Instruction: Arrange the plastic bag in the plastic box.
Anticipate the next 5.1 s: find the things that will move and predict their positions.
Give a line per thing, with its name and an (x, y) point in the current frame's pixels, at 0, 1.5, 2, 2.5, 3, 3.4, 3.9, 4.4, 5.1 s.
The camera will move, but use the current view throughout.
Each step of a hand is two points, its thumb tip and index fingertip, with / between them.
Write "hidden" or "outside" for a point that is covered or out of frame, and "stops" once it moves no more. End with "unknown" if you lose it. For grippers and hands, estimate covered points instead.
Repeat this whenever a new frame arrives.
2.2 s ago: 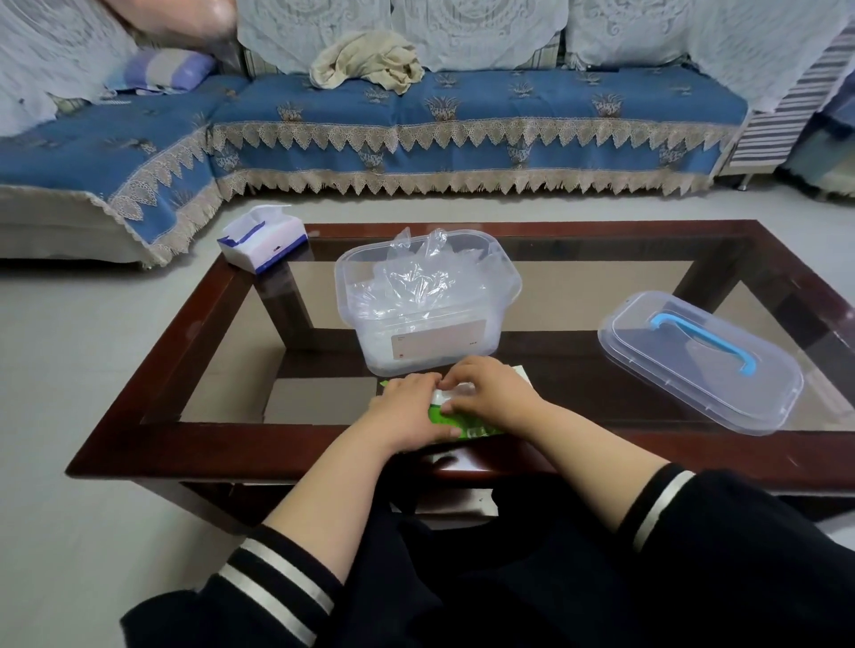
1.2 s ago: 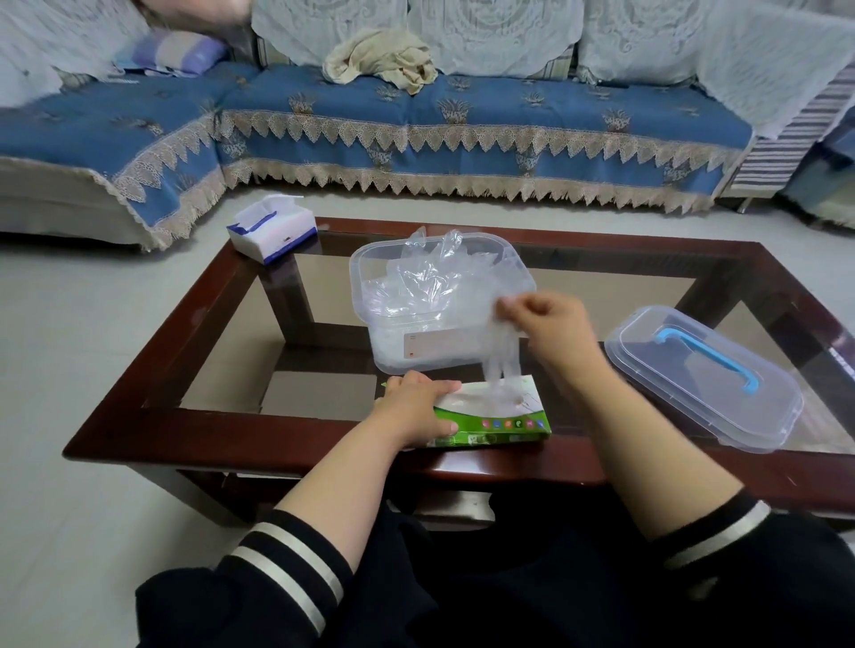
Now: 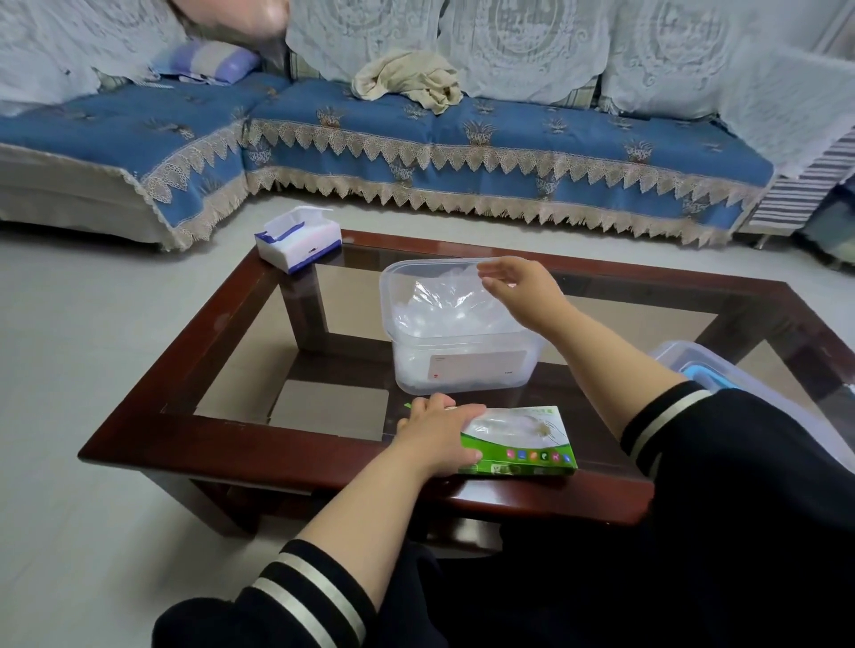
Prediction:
clear plastic glove: (454, 297) (467, 321) (482, 312) (482, 312) (482, 312) (482, 312) hidden hidden hidden
clear plastic glove: hidden hidden hidden hidden (493, 430) (531, 404) (474, 212) (434, 287) (490, 305)
left hand: (478, 449)/(483, 399) (437, 345)/(457, 329) (464, 307)/(454, 273) (468, 413)/(477, 390) (477, 451)/(485, 400) (475, 449)/(479, 405) (474, 449)/(482, 401) (451, 316)/(448, 327) (446, 329)/(454, 316)
right hand: (483, 280)/(477, 266) (482, 338)/(474, 322) (535, 291)/(536, 296) (465, 441)/(464, 417) (483, 418)/(488, 415) (518, 352)/(514, 358) (473, 218)/(476, 215) (449, 319)/(442, 314) (508, 316)/(505, 295)

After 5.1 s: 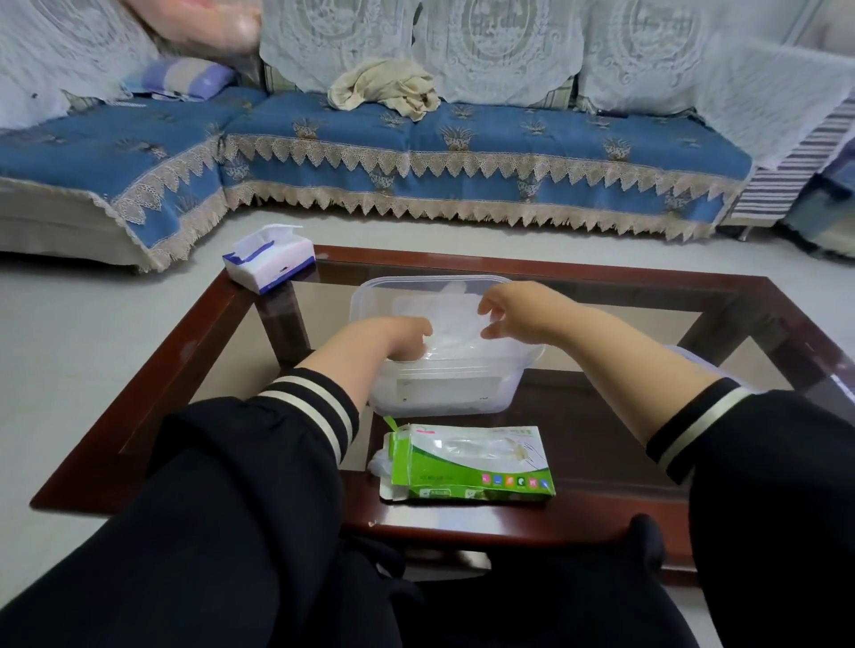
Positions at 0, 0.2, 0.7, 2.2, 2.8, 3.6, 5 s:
clear plastic glove: hidden hidden hidden hidden hidden (477, 443) (473, 332)
left hand: (419, 348)/(428, 332) (413, 317)/(413, 332) (418, 346)/(417, 344) (464, 421)/(464, 399) (463, 448)/(460, 430) (473, 411)/(467, 417) (446, 306)/(439, 299)
right hand: (481, 332)/(478, 310) (502, 302)/(512, 298) (449, 427)/(452, 409) (502, 304)/(509, 292) (471, 482)/(478, 420) (471, 475)/(484, 440) (466, 469)/(479, 420)

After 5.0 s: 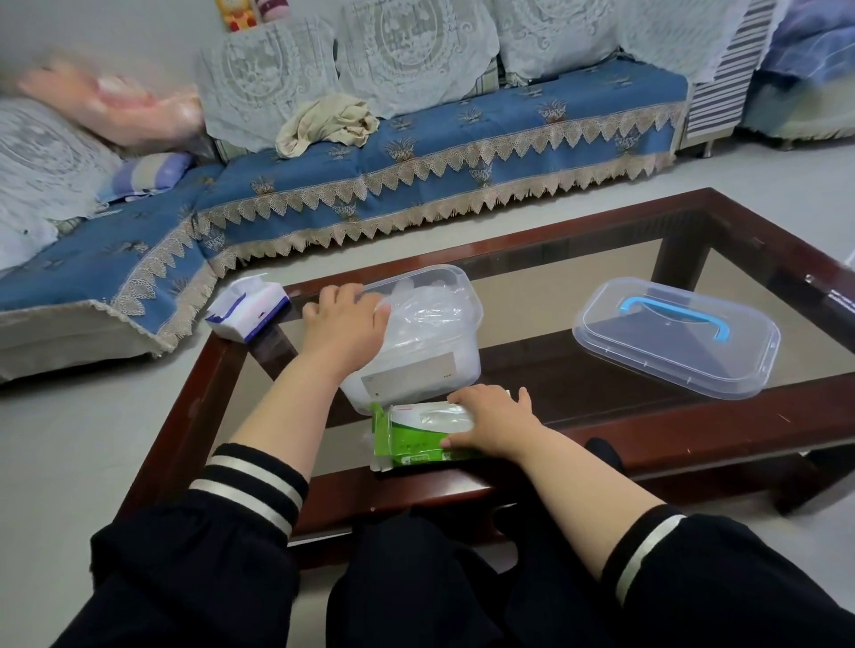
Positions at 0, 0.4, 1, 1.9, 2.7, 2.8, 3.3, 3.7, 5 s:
clear plastic glove: hidden hidden (458, 424) (414, 320) (418, 308) (410, 311) (410, 311) (410, 311) hidden
clear plastic glove: hidden hidden hidden hidden hidden hidden hidden (459, 418) (429, 299)
left hand: (380, 302)/(379, 298) (450, 417)/(445, 392) (443, 403)/(446, 410) (384, 279)/(382, 284) (363, 300)/(368, 301) (384, 310)/(380, 300) (452, 412)/(447, 390) (445, 417)/(447, 409) (390, 312)/(395, 326)

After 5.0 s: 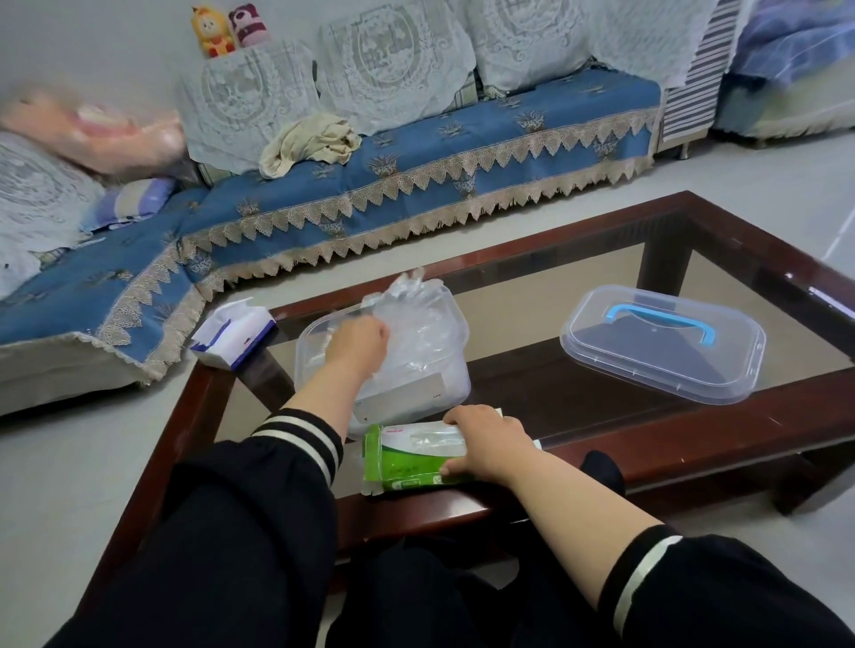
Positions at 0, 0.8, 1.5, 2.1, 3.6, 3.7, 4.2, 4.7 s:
clear plastic glove: hidden hidden (449, 436) (431, 405) (398, 324) stops
left hand: (375, 334)/(381, 347) (373, 309)/(380, 310) (445, 436)/(441, 426) (417, 368)/(425, 368) (369, 304)/(379, 308) (390, 349)/(397, 349) (450, 471)/(427, 422) (440, 465)/(419, 427)
right hand: (438, 467)/(444, 413) (437, 466)/(444, 412) (437, 464)/(444, 415) (442, 471)/(451, 423) (444, 468)/(434, 416) (439, 465)/(427, 421) (425, 431)/(429, 430) (426, 410)/(427, 418)

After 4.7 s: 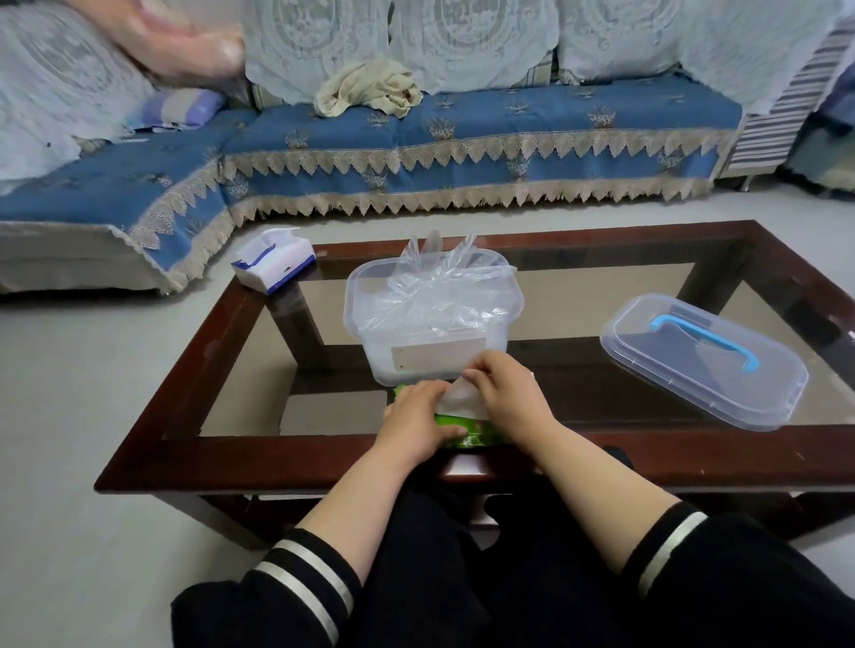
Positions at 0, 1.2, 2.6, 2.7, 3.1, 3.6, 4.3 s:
green and white glove carton: (461, 421) (483, 420) (483, 416) (486, 414) (488, 414) (473, 418) (465, 414)
clear plastic glove: (462, 398) (462, 336) (402, 291) (402, 284) (431, 288) (431, 288) hidden
left hand: (468, 425)/(453, 386) (468, 422)/(473, 398) (480, 420)/(465, 387) (482, 412)/(465, 393) (482, 428)/(471, 410) (469, 389)/(470, 394) (378, 170)/(377, 164)
right hand: (469, 370)/(469, 377) (489, 292)/(486, 293) (402, 282)/(412, 282) (415, 254)/(425, 265) (488, 192)/(468, 204) (472, 451)/(459, 385) (473, 439)/(466, 385)

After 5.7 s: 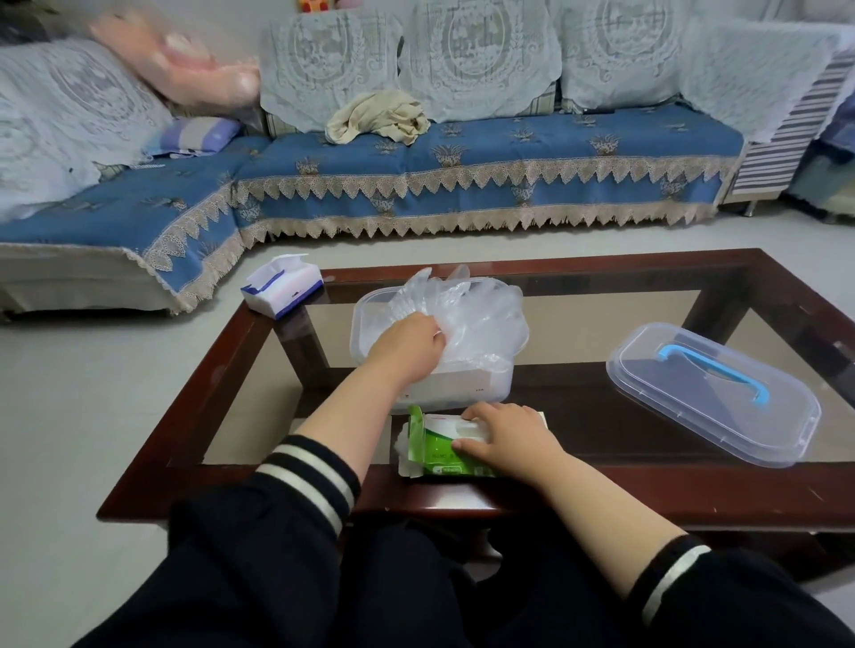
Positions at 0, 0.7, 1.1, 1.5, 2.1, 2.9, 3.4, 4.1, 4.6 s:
green and white glove carton: (461, 444) (466, 443) (466, 448) (478, 455) (476, 452) (485, 448) stops
clear plastic glove: (461, 318) (477, 316) (443, 317) (443, 317) (443, 317) hidden hidden hidden hidden
clear plastic glove: hidden hidden hidden hidden (474, 409) (436, 312) (436, 317) (449, 327) (437, 344)
left hand: (437, 331)/(437, 351) (469, 308)/(468, 304) (481, 348)/(509, 343) (488, 419)/(478, 394) (467, 455)/(458, 414) (466, 452)/(462, 409) (426, 376)/(427, 383) (419, 353)/(426, 319) (404, 359)/(411, 343)
right hand: (453, 438)/(464, 414) (453, 431)/(455, 416) (452, 426)/(455, 421) (467, 429)/(458, 426) (488, 376)/(482, 386) (404, 314)/(408, 309) (406, 336)/(408, 315) (436, 337)/(451, 309) (464, 358)/(460, 342)

